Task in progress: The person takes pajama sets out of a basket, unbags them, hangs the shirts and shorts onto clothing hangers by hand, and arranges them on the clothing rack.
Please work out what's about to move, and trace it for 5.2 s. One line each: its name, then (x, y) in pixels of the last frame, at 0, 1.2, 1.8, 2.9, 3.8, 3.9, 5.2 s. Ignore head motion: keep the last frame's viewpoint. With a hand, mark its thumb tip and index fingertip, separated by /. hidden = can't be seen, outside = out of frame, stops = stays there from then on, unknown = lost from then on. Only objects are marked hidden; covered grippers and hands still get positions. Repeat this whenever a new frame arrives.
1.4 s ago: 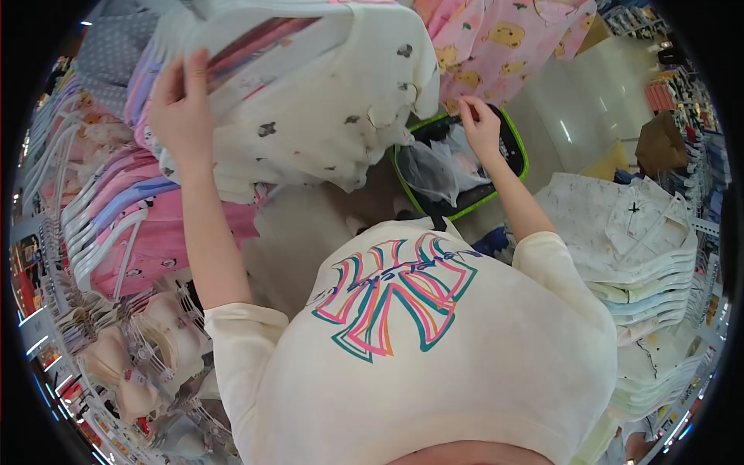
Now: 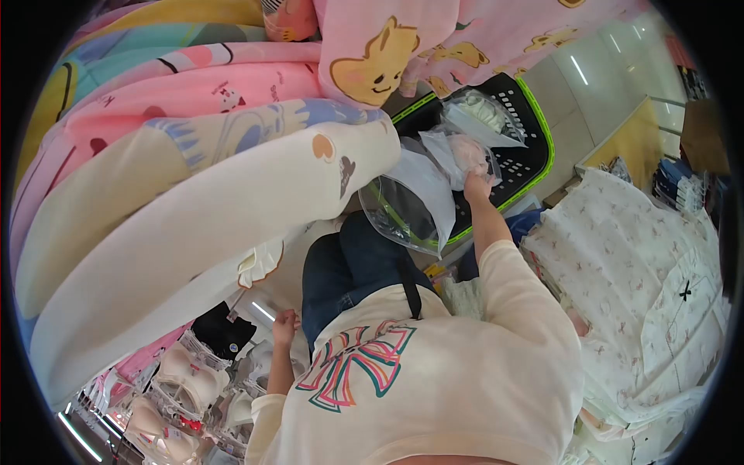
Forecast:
clear plastic bag for pink pajamas: (436, 180) (418, 245) (341, 277) (334, 277) (337, 265) (338, 266) (363, 326)
pink ruffled pajama shirt: (467, 155) (444, 242) (357, 255) (345, 257) (349, 244) (348, 243) (382, 264)
bagged pale green pajamas: (482, 117) (482, 117) (482, 117) (487, 107) (460, 121) (464, 131) (472, 149)
empty clear plastic bag: (407, 203) (367, 272) (427, 177) (472, 148) stops
left hand: (292, 313)/(293, 312) (402, 295)/(409, 285) (318, 344)/(323, 325) (298, 329)/(296, 312) (307, 316)/(302, 301) (305, 319)/(305, 304) (340, 335)/(346, 320)
right hand: (472, 182)/(474, 171) (428, 353)/(425, 344) (398, 257)/(384, 217) (519, 122)/(524, 114) (487, 131)/(491, 128) (502, 124)/(507, 123) (534, 128)/(533, 126)

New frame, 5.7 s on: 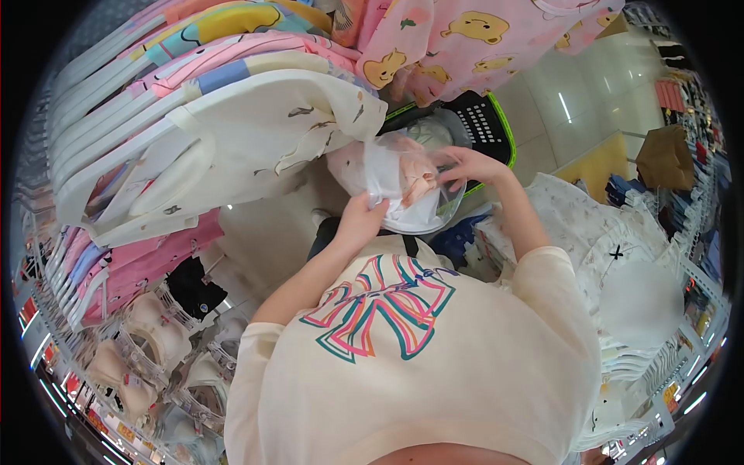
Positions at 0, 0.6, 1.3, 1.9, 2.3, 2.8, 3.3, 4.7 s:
clear plastic bag for pink pajamas: (401, 183) (406, 178) (408, 170) (403, 175) (403, 175) (403, 175) (394, 157) hidden
pink ruffled pajama shirt: (416, 177) (416, 176) (411, 165) (408, 169) (407, 178) (412, 190) (393, 232) (333, 209)
left hand: (386, 203)/(391, 200) (369, 202)/(373, 194) (283, 291)/(285, 290) (271, 294)/(273, 295) (260, 248)/(264, 245) (329, 220)/(327, 203) (413, 224)/(412, 187) (348, 296)/(345, 269)
right hand: (447, 171)/(432, 160) (453, 163)/(441, 158) (397, 188)/(396, 180) (404, 182)/(407, 183) (441, 174)/(434, 174) (464, 198)/(455, 199) (451, 276)/(442, 284) (401, 137)/(290, 150)

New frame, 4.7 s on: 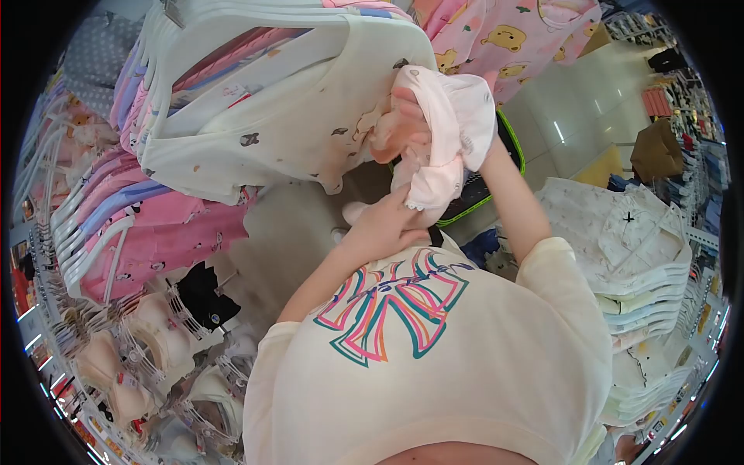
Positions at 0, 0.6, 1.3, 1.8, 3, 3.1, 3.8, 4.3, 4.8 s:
pink ruffled pajama shirt: (432, 134) (464, 154) (371, 166) (429, 145) (500, 156) (517, 159) (508, 141) (367, 117) (296, 164)
white plastic hanger: hidden hidden hidden hidden hidden hidden (667, 282) (682, 267) (712, 168)
left hand: (425, 238)/(421, 212) (394, 160)/(388, 127) (222, 136)/(246, 137) (295, 186)/(323, 142) (459, 63)/(489, 57) (497, 54)/(527, 54) outside (236, 42)/(245, 14) (165, 103)/(174, 71)
right hand: (493, 71)/(412, 76) (623, 115)/(561, 93) (554, 59)/(538, 42) (617, 68)/(600, 44) (593, 110)/(589, 99) (583, 133)/(579, 122) (650, 255)/(666, 268) (666, 271)/(675, 275) (692, 230)/(711, 216)

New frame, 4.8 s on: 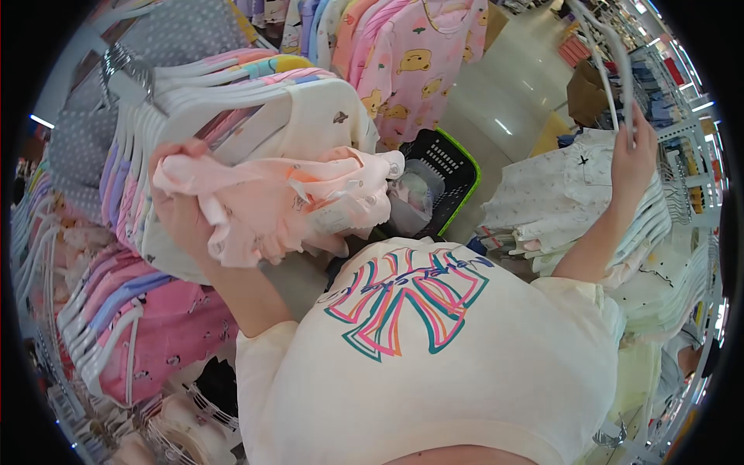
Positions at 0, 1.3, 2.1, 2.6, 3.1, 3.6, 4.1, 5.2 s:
pink ruffled pajama shirt: (285, 203) (305, 409) (322, 414) (304, 366) (283, 396) (290, 387) (312, 372) (329, 398)
white plastic hanger: (614, 64) (346, 175) (280, 347) (307, 406) (252, 408) (229, 406) (246, 391) (293, 397)
left hand: (175, 172)/(175, 148) (280, 403)/(271, 394) (280, 393)/(260, 372) (288, 426)/(268, 411) (245, 442)/(214, 414) (236, 444)/(213, 427) (249, 435)/(233, 414) (287, 422)/(271, 400)
right hand: (625, 125)/(634, 101) (489, 129)/(487, 112) (373, 240)/(362, 250) (285, 287)/(273, 277) (279, 315)/(287, 311) (320, 244)/(317, 248) (345, 263)/(337, 248) (363, 326)/(349, 320)

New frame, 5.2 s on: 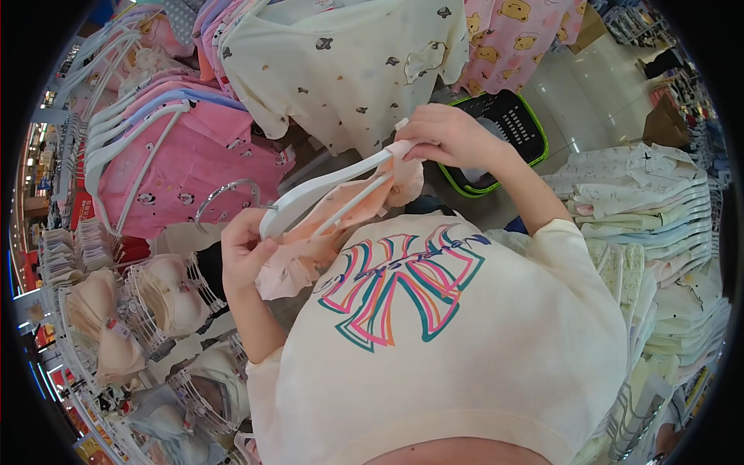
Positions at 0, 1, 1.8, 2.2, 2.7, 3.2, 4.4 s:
pink ruffled pajama shirt: (337, 227) (347, 182) (381, 153) (347, 189) (343, 175) (337, 129) (297, 113)
pink pajama shorts: (469, 141) (469, 141) (469, 141) (468, 149) (476, 135) (494, 93) (455, 32)
white plastic hanger: (296, 206) (299, 164) (357, 137) (281, 199) (289, 174) (258, 103) (267, 5)
left hand: (272, 240)/(268, 212) (277, 199)/(275, 192) (307, 179)/(298, 181) (258, 195)/(255, 203) (264, 180)/(262, 186) (234, 144)/(225, 167) (190, 124)/(193, 110)
right hand: (412, 153)/(400, 136) (407, 137)/(402, 113) (458, 103)/(456, 91) (469, 130)/(469, 131) (482, 126)/(491, 129) (505, 62)/(501, 56) outside

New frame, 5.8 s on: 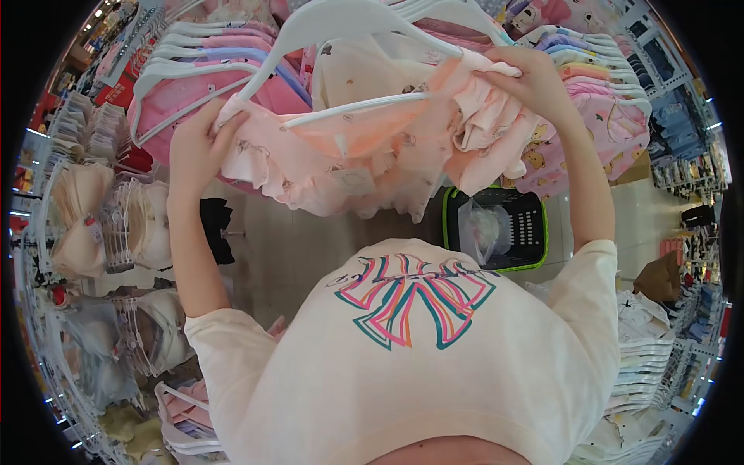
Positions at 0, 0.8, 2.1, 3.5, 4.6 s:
pink ruffled pajama shirt: (349, 163) (452, 136) (462, 101) stops
pink pajama shorts: (488, 134) (544, 148) (485, 151) (474, 173) (471, 168)
white plastic hanger: (349, 41) (475, 39) (466, 32) stops
left hand: (240, 116)/(230, 115) (382, 59)/(365, 59) (462, 131)/(461, 121) (461, 163)/(466, 146) (447, 142)/(464, 121)
right hand: (482, 74)/(483, 54) (548, 96)/(552, 91) (521, 116)/(518, 97) (462, 186)/(457, 160) (480, 135)/(479, 129)

